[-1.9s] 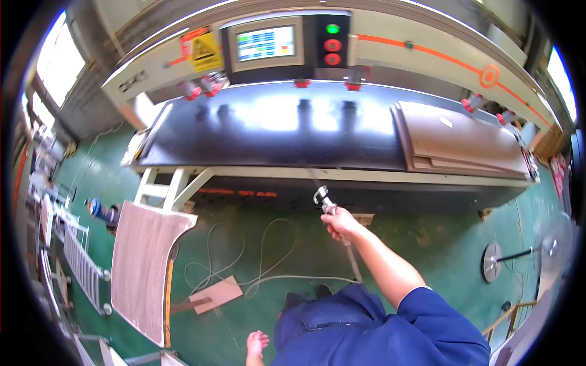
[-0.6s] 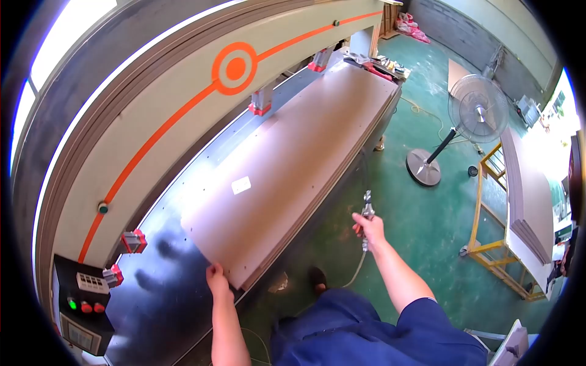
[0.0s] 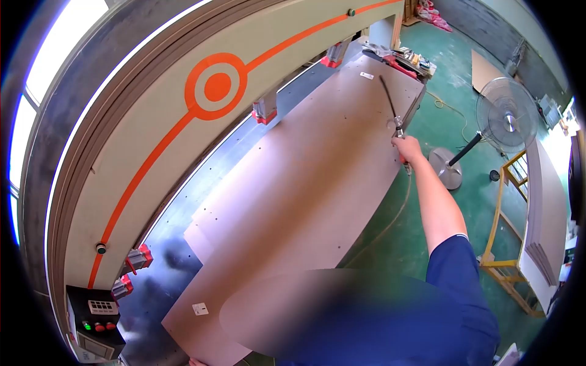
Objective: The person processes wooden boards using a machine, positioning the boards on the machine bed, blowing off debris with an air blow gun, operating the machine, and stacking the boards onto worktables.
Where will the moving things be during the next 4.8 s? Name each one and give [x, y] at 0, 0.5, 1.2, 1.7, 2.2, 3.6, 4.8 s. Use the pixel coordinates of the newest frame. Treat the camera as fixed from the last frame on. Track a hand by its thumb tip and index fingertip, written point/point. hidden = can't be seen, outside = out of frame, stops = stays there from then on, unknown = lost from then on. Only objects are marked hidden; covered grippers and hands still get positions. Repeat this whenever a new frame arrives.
air blow gun: [398, 128] [379, 131] [413, 128] [396, 152] [378, 159] [248, 348] hidden
stack of long brown boards: [307, 206] [296, 201] [291, 208] [276, 195] [269, 202] [262, 217] [330, 141]
left hand: [192, 356]/[193, 354] [189, 356]/[192, 354] [195, 346]/[197, 345] [215, 288]/[214, 291] [230, 278]/[221, 280] [247, 350]/[251, 348] [211, 278]/[216, 283]
right hand: [393, 141]/[400, 149] [381, 146]/[385, 147] [403, 138]/[406, 141] [382, 156]/[383, 159] [368, 172]/[374, 176] [309, 318]/[307, 312] [407, 79]/[413, 79]

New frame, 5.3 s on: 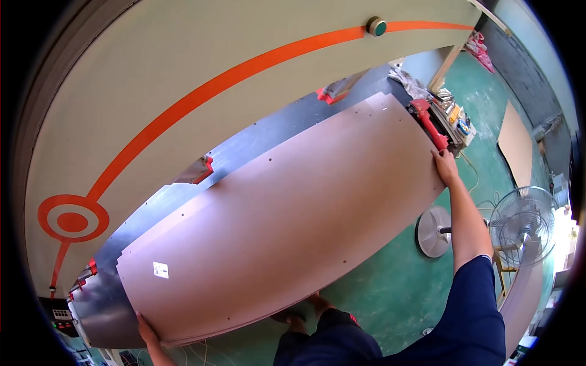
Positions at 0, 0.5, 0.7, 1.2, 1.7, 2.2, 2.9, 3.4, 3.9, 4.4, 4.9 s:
stack of long brown boards: [284, 224] [282, 232] [281, 233] [273, 275] [250, 296] [260, 320] [253, 327] [241, 315] [239, 362] outside outside
left hand: [137, 312]/[141, 309] [140, 321]/[146, 316] [141, 324]/[147, 320] [153, 346]/[161, 345] outside/[213, 352] outside/[213, 362] outside/[222, 361] outside/[238, 357] outside outside unknown
right hand: [433, 150]/[440, 153] [426, 145]/[429, 144] [426, 142]/[429, 141] [441, 173]/[441, 176] [438, 167]/[427, 171] [445, 178]/[431, 187] [392, 153]/[392, 147] [339, 175]/[344, 173] [299, 239]/[312, 230] [188, 357]/[200, 357] outside

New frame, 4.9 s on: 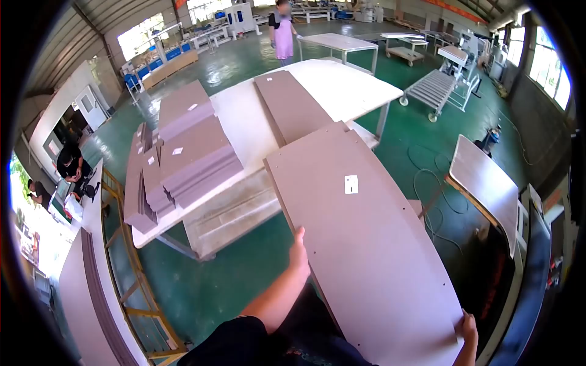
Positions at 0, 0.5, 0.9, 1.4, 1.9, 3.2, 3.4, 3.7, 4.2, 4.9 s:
stack of long brown boards: [366, 247] [337, 192] [327, 177] [321, 155] [315, 154] [302, 121] stops
left hand: [302, 228]/[316, 233] [280, 154]/[289, 163] [277, 138]/[284, 149] [273, 118]/[276, 132] [270, 112]/[270, 126] [264, 88]/[267, 97] [265, 89]/[258, 96] [264, 93]/[258, 103] [266, 98]/[268, 110] [271, 118]/[280, 128]
right hand: [463, 313]/[457, 319] [433, 242]/[425, 251] [414, 212]/[407, 222] [395, 180]/[390, 189] [415, 205]/[415, 211] [358, 159]/[346, 167] [351, 159]/[339, 160] [338, 163]/[338, 167] [326, 150]/[332, 155] [319, 138]/[327, 142]

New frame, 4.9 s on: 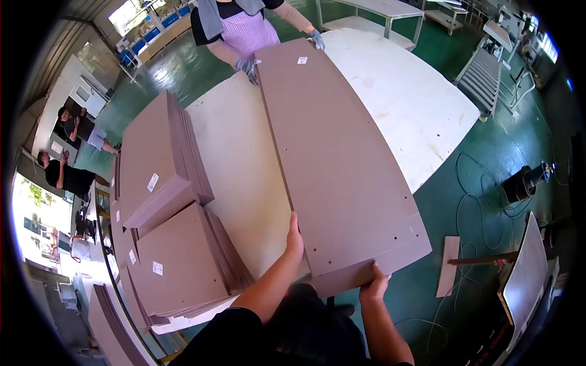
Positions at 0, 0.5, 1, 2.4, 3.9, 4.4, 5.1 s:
stack of long brown boards: [339, 156] [336, 125] [322, 95] stops
short wide brown board: [146, 156] [146, 156] [146, 156] [148, 160] [162, 165] [155, 168] [170, 245]
left hand: [294, 213]/[309, 216] [312, 188]/[321, 194] [298, 268]/[305, 269] [121, 218]/[129, 219] [137, 226]/[140, 229] [127, 233]/[131, 234] [158, 322]/[156, 313]
right hand: [377, 265]/[386, 259] [399, 219]/[395, 214] [372, 263]/[371, 261] [166, 174]/[180, 172] [184, 178]/[193, 176] [177, 187]/[189, 183] [225, 310]/[236, 292]

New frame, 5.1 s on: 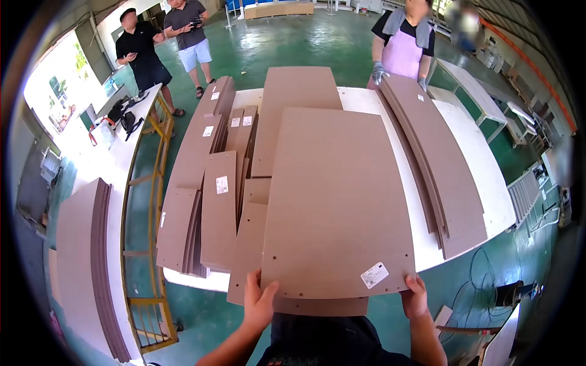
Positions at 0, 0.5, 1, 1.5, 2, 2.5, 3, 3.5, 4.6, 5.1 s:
short wide brown board: [339, 201] [335, 239] [328, 223] [328, 198] [326, 184] [340, 205] [347, 223] [359, 241] [359, 222] [349, 216]
left hand: [274, 284]/[267, 270] [267, 310]/[260, 294] [293, 327]/[292, 316] [301, 305]/[294, 289] [314, 288]/[310, 278] [308, 293]/[304, 281] [285, 290]/[287, 278] [260, 280]/[274, 280] [316, 155]/[315, 166] [319, 149]/[326, 155]
right hand: [410, 277]/[402, 266] [413, 295]/[403, 281] [403, 251]/[390, 248] [400, 227]/[389, 226] [398, 210]/[388, 213] [413, 241]/[401, 241] [412, 270]/[401, 261] [422, 273]/[408, 261] [415, 259]/[402, 254] [414, 252]/[398, 249]

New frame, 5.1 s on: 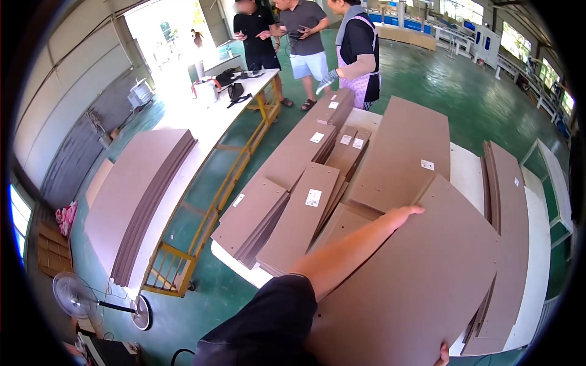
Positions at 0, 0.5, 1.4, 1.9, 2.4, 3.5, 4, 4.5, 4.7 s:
short wide brown board: [417, 284] [442, 354] hidden hidden hidden hidden hidden hidden hidden
left hand: [422, 209]/[424, 215] [482, 261]/[477, 259] unknown
right hand: [448, 340]/[437, 331] outside unknown

